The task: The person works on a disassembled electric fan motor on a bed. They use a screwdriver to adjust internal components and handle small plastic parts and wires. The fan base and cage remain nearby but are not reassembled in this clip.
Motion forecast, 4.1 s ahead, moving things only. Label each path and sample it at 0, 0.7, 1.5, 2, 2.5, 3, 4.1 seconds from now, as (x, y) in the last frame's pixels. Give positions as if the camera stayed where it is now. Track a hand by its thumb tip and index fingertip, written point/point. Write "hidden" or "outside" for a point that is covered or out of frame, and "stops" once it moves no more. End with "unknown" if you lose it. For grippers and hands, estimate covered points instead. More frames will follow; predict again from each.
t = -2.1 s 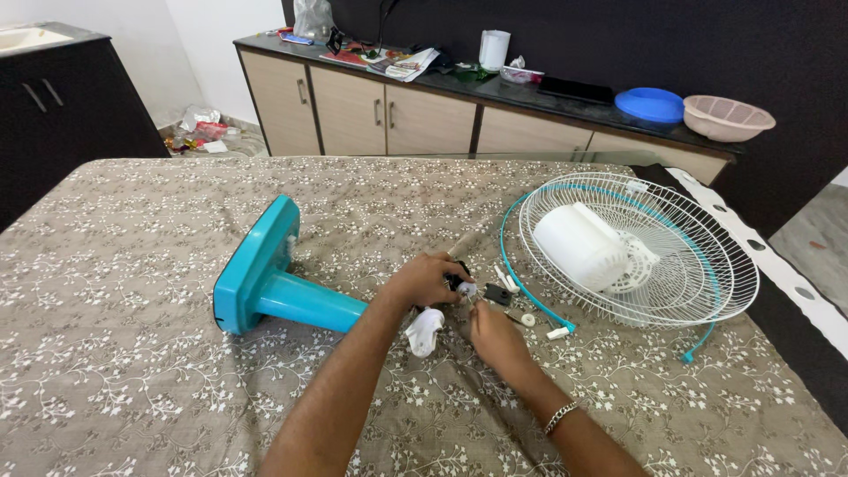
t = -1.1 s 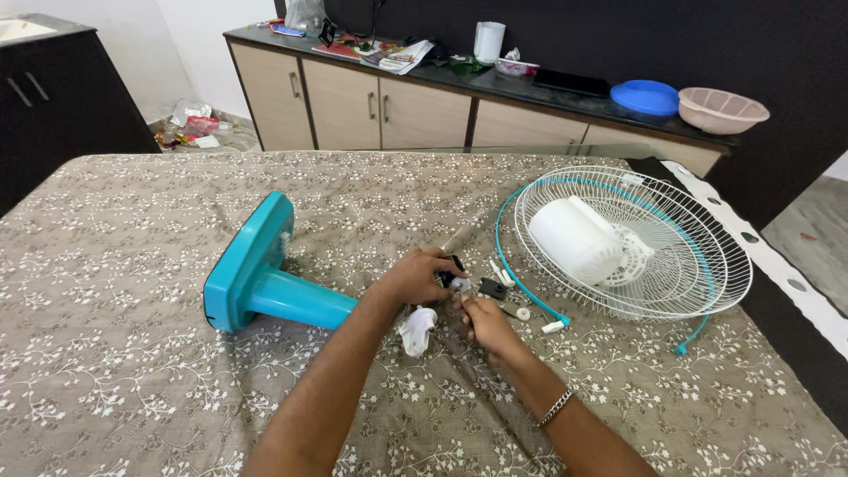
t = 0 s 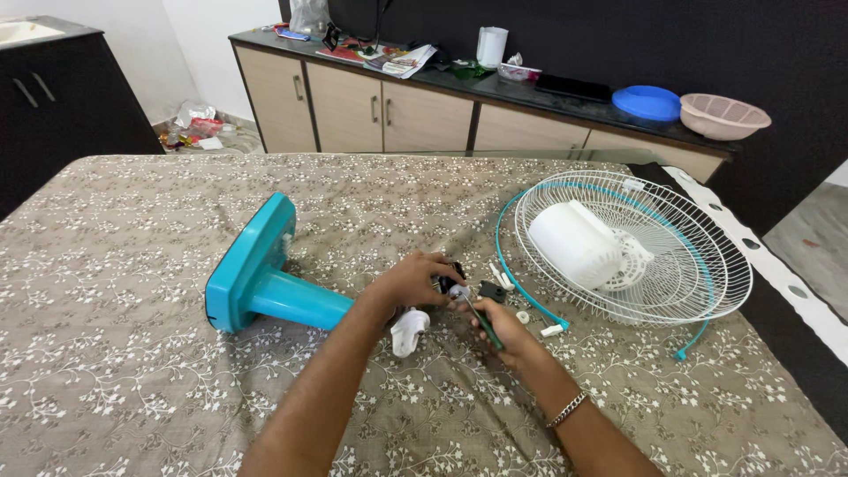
fan motor: (450, 281) (449, 296) (427, 296) (428, 294) (431, 301) (435, 297) (440, 297)
green screwdriver: (486, 326) (492, 319) (506, 348) stops
left hand: (446, 308)/(461, 283) (434, 329)/(469, 284) (302, 308)/(264, 321) (308, 293)/(268, 296) (295, 293)/(250, 303) (426, 321)/(388, 280) (462, 322)/(425, 271)
right hand: (479, 306)/(464, 313) (485, 329)/(491, 308) (420, 281)/(428, 254) (422, 296)/(421, 267) (440, 269)/(441, 263) (468, 290)/(469, 289) (473, 304)/(471, 298)

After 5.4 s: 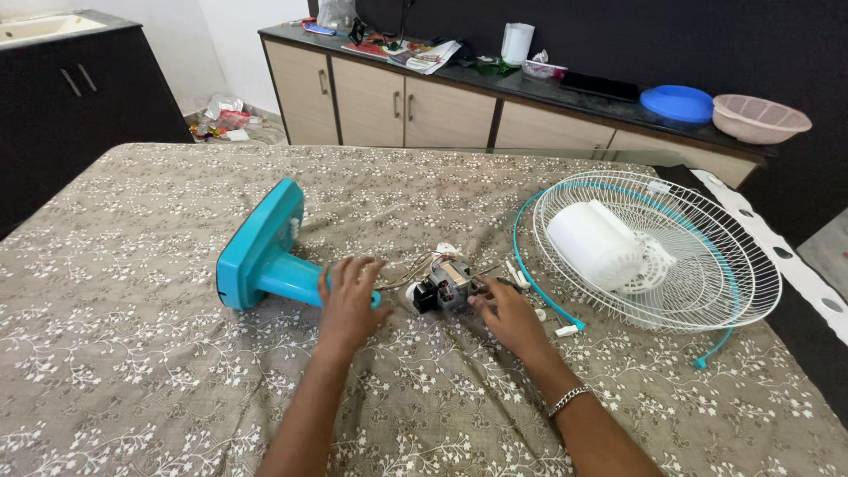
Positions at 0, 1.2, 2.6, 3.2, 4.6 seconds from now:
teal fan base: (274, 260) (298, 258) stops
black gearbox cover: (510, 288) (510, 288) (487, 281) (441, 336) (444, 343)
left hand: (395, 311)/(379, 262) (400, 291)/(395, 294) (417, 295)/(407, 281) (441, 341)/(445, 330) (431, 314)/(420, 316)
right hand: (473, 300)/(481, 278) (538, 273)/(535, 266) (491, 290)/(489, 271) (479, 317)/(480, 307) (522, 279)/(522, 262)

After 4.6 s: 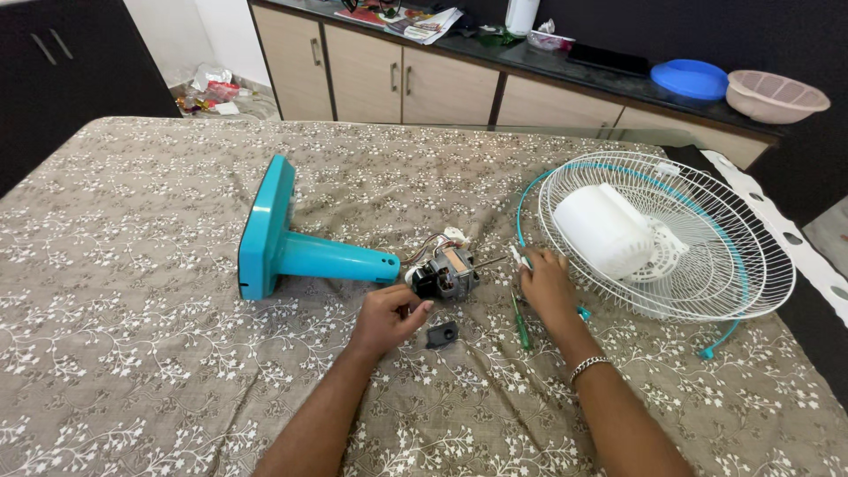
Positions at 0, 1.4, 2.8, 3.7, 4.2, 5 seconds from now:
white plastic shaft pin: (517, 256) (543, 242) (485, 266) (458, 288) (446, 286) (441, 285)
small white gear: hidden hidden (429, 270) (445, 283) stops
left hand: (429, 306)/(417, 308) (543, 308)/(552, 295) (433, 281)/(429, 261) (441, 295)/(440, 263) (442, 294)/(436, 270) (441, 295)/(425, 254)
right hand: (522, 268)/(522, 250) (554, 234)/(545, 231) (497, 269)/(490, 266) (464, 294)/(456, 287) (469, 291)/(464, 284) (465, 291)/(462, 294)

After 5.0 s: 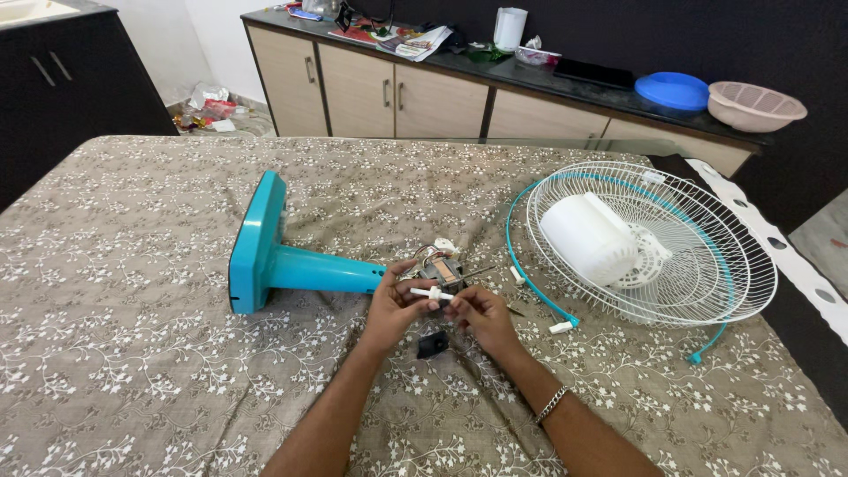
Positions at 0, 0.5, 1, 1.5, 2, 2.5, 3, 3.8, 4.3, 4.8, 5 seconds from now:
black gearbox cover: (432, 344) (432, 344) (432, 344) (432, 344) (432, 344) (432, 344) (432, 344) (432, 344) (425, 348) (430, 321) (435, 308)
small white gear: (435, 293) (440, 303) (438, 306) (423, 309) (419, 302) (418, 301) hidden hidden hidden hidden hidden
left hand: (431, 304)/(415, 263) (432, 311)/(420, 265) (421, 300)/(412, 279) (403, 296)/(405, 275) (410, 316)/(414, 287) (417, 316)/(418, 292) (419, 309)/(419, 296) (413, 302)/(417, 289) (413, 305)/(414, 281) (415, 317)/(409, 301) (425, 321)/(423, 308)
right hand: (455, 299)/(453, 302) (446, 320)/(440, 288) (443, 327)/(441, 302) (429, 328)/(428, 297) (425, 319)/(424, 294) (429, 315)/(428, 309) (435, 307)/(436, 304) (480, 292)/(484, 288) (433, 367)/(423, 338) (439, 320)/(437, 308) (443, 316)/(442, 297)

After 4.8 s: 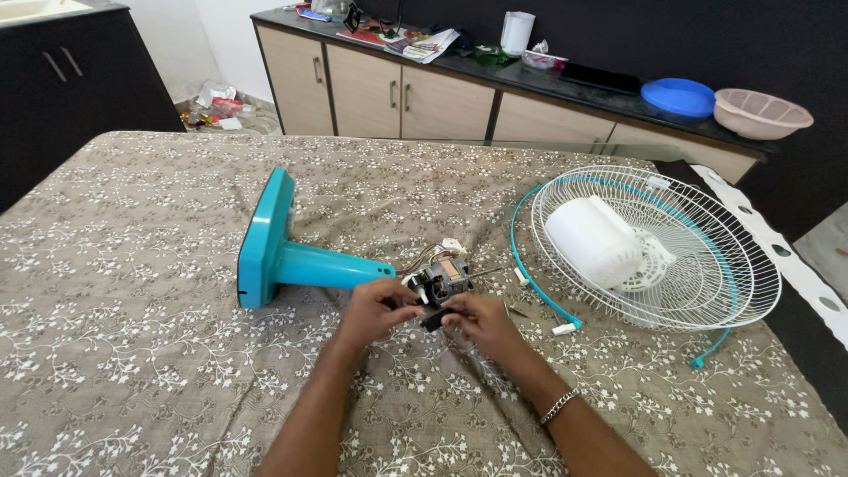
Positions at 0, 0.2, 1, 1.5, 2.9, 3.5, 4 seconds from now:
black gearbox cover: (436, 318) (442, 306) (427, 302) (429, 305) (419, 290) (421, 292) (416, 281)
left hand: (421, 314)/(416, 298) (432, 318)/(429, 306) (415, 314)/(423, 292) (417, 317)/(429, 292) (420, 300)/(424, 277) (424, 302)/(428, 280) (420, 288)/(421, 267)
right hand: (445, 318)/(443, 306) (449, 314)/(448, 295) (440, 314)/(442, 300) (441, 315)/(440, 297) (448, 311)/(477, 272) (436, 308)/(462, 258) (439, 290)/(443, 256)

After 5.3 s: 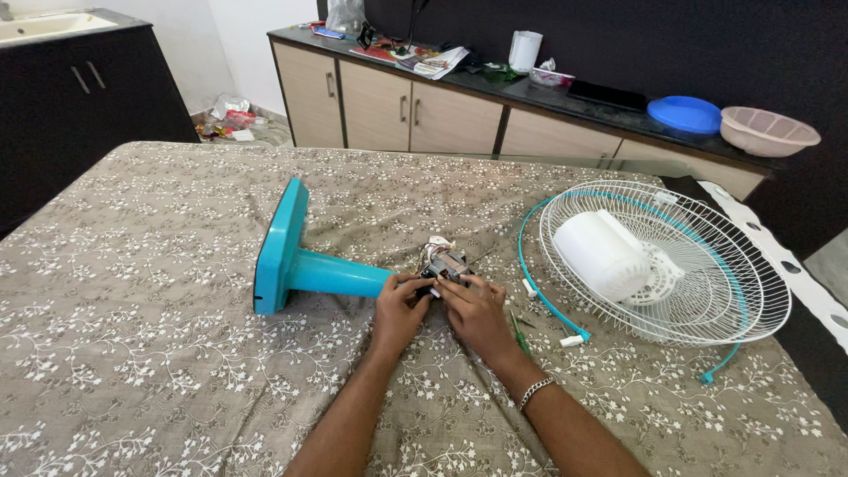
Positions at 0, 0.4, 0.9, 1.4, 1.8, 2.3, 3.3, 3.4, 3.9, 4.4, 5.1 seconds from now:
right hand: (447, 308)/(436, 285) (452, 305)/(440, 286) (447, 308)/(443, 289) (473, 290)/(471, 277) (524, 292)/(526, 288) (527, 310)/(529, 305) (456, 310)/(461, 313) (452, 316)/(458, 313) (459, 331)/(461, 322) (454, 321)/(464, 315) (444, 316)/(440, 305)

